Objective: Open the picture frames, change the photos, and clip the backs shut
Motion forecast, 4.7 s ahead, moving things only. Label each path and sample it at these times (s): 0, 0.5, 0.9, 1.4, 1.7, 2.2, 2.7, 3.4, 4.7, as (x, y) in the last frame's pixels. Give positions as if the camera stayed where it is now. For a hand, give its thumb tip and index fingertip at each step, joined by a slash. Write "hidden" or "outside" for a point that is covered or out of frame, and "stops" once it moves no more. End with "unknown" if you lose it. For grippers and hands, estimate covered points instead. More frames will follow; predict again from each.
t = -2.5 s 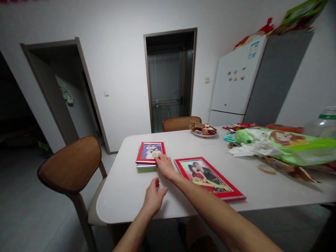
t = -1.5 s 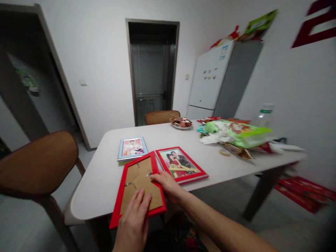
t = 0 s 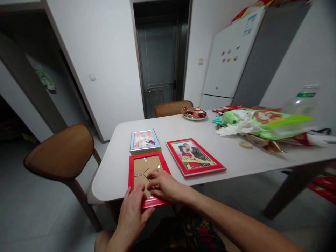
brown backing board with stand: (149, 176) (141, 174) (142, 180) (141, 180) (140, 179) (139, 173) (106, 179) (92, 183) (92, 183)
purple wedding photo with beige paper back: hidden hidden hidden hidden hidden hidden (150, 174) (153, 173) (130, 178)
left hand: (151, 207)/(149, 198) (150, 209)/(149, 195) (150, 210)/(148, 201) (151, 210)/(149, 201) (151, 209)/(149, 198) (146, 194)/(143, 181) (109, 181)/(108, 174) (130, 181)/(128, 168) (118, 194)/(117, 187)
right hand: (152, 191)/(148, 190) (149, 193)/(147, 194) (135, 174)/(136, 174) (142, 165)/(142, 166) (146, 173)/(145, 170) (155, 176)/(150, 166) (158, 167)/(158, 158) (167, 166)/(165, 152) (167, 170)/(164, 164)

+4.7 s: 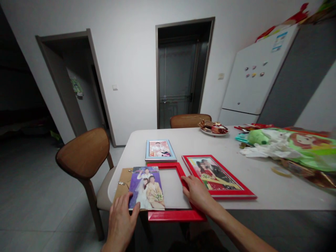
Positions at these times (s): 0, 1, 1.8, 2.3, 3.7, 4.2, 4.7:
brown backing board with stand: (125, 184) (125, 184) (125, 184) (134, 187) (173, 186) (175, 186) (177, 186)
purple wedding photo with beige paper back: (146, 188) (159, 177) (169, 185) (167, 187) hidden hidden hidden
left hand: (135, 202)/(134, 194) (151, 182)/(150, 174) (168, 210)/(169, 198) (132, 211)/(135, 192) (174, 214)/(172, 199) (173, 221)/(170, 201) (173, 219)/(169, 203)
right hand: (185, 186)/(181, 179) (170, 178)/(165, 170) (177, 177)/(177, 176) (165, 183)/(162, 176) (183, 199)/(176, 191) (181, 183)/(178, 182) (181, 181)/(181, 185)

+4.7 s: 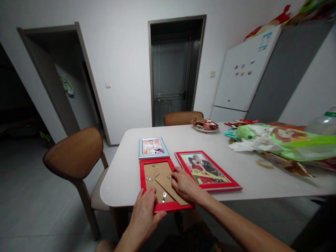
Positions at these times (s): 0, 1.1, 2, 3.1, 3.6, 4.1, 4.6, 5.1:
small red picture frame: (162, 184) (159, 184) (159, 187) (191, 160) (203, 166) stops
purple wedding photo with beige paper back: hidden hidden hidden (191, 159) (202, 165) stops
light blue picture frame: (153, 147) (153, 147) (153, 147) (153, 147) (153, 147) (153, 147) (150, 163) (149, 159)
pink wedding photo with beige paper back: (153, 146) (153, 146) (153, 146) (153, 146) (153, 146) (153, 146) (150, 162) (145, 156)
left hand: (163, 214)/(160, 199) (159, 214)/(157, 194) (159, 219)/(155, 198) (185, 171)/(172, 156) (198, 185)/(191, 170) (166, 181)/(163, 170) (152, 180)/(154, 165) (149, 177)/(148, 163)
right hand: (172, 177)/(172, 181) (153, 181)/(150, 182) (153, 165)/(155, 166) (206, 159)/(202, 152) (215, 161)/(211, 157) (165, 160)/(162, 153) (162, 179)/(156, 173) (154, 187)/(153, 163)

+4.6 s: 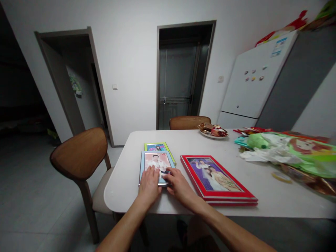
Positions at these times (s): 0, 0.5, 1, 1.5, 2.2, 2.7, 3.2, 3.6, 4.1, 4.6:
light blue picture frame: (157, 168) (158, 165) (160, 186) (164, 192) (166, 192) (166, 192) (167, 192) (169, 192) (167, 192) (170, 191)
brown backing board with stand: hidden hidden (162, 185) (164, 191) (165, 189) (165, 191) (167, 191) (168, 191) (166, 190) (153, 184)
pink wedding photo with beige paper back: (157, 167) (154, 161) hidden hidden hidden hidden hidden hidden hidden (170, 171)
left hand: (159, 186)/(161, 171) (157, 185)/(156, 169) (156, 207)/(140, 185) (154, 220)/(145, 195) (156, 224)/(156, 209) (155, 224)/(158, 207) (155, 225)/(158, 202) (155, 224)/(157, 201) (156, 225)/(159, 209) (145, 192)/(142, 183)
right hand: (169, 186)/(163, 179) (163, 196)/(162, 169) (167, 204)/(161, 189) (171, 208)/(162, 203) (159, 197)/(156, 194) (155, 182)/(155, 183) (163, 179)/(159, 174) (179, 181)/(175, 184) (170, 197)/(167, 187) (163, 189)/(159, 178)

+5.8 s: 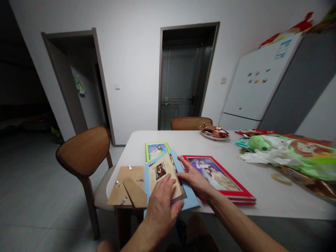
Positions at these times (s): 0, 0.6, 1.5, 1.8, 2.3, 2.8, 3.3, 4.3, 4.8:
light blue picture frame: (167, 183) (166, 189) stops
brown backing board with stand: (129, 185) (129, 185) (129, 185) (129, 185) (129, 185) (129, 185) (126, 181) (163, 185) (166, 187)
pink wedding photo with beige paper back: (165, 178) (139, 186) (139, 174) (151, 175) (169, 184) (166, 187) (165, 188) hidden hidden
left hand: (175, 201)/(177, 181) (128, 196)/(127, 190) (139, 192)/(142, 177) (141, 179)/(144, 173) (161, 207)/(162, 190) (163, 212)/(165, 199) (129, 200)/(132, 185) (155, 207)/(153, 186) (161, 211)/(162, 201)
right hand: (177, 174)/(178, 156) (181, 186)/(177, 179) (149, 177)/(149, 163) (159, 178)/(158, 170) (178, 177)/(175, 168) (175, 183)/(176, 181) (158, 186)/(157, 180) (178, 196)/(171, 188) (178, 201)/(173, 194)

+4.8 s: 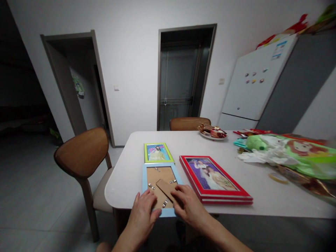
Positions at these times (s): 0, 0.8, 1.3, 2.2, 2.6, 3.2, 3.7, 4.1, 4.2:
left hand: (159, 211)/(160, 201) (162, 218)/(161, 208) (161, 218)/(161, 207) (162, 221)/(161, 205) (161, 221)/(161, 206) (161, 224)/(160, 203) (160, 228)/(159, 207) (168, 231)/(171, 213) (166, 230)/(171, 213)
right hand: (176, 201)/(170, 195) (175, 182)/(174, 187) (169, 209)/(163, 209) (150, 189)/(151, 195) (151, 188)/(152, 195) (154, 180)/(154, 182) (159, 169)/(160, 169) (162, 170)/(162, 171) (160, 171)/(161, 173)

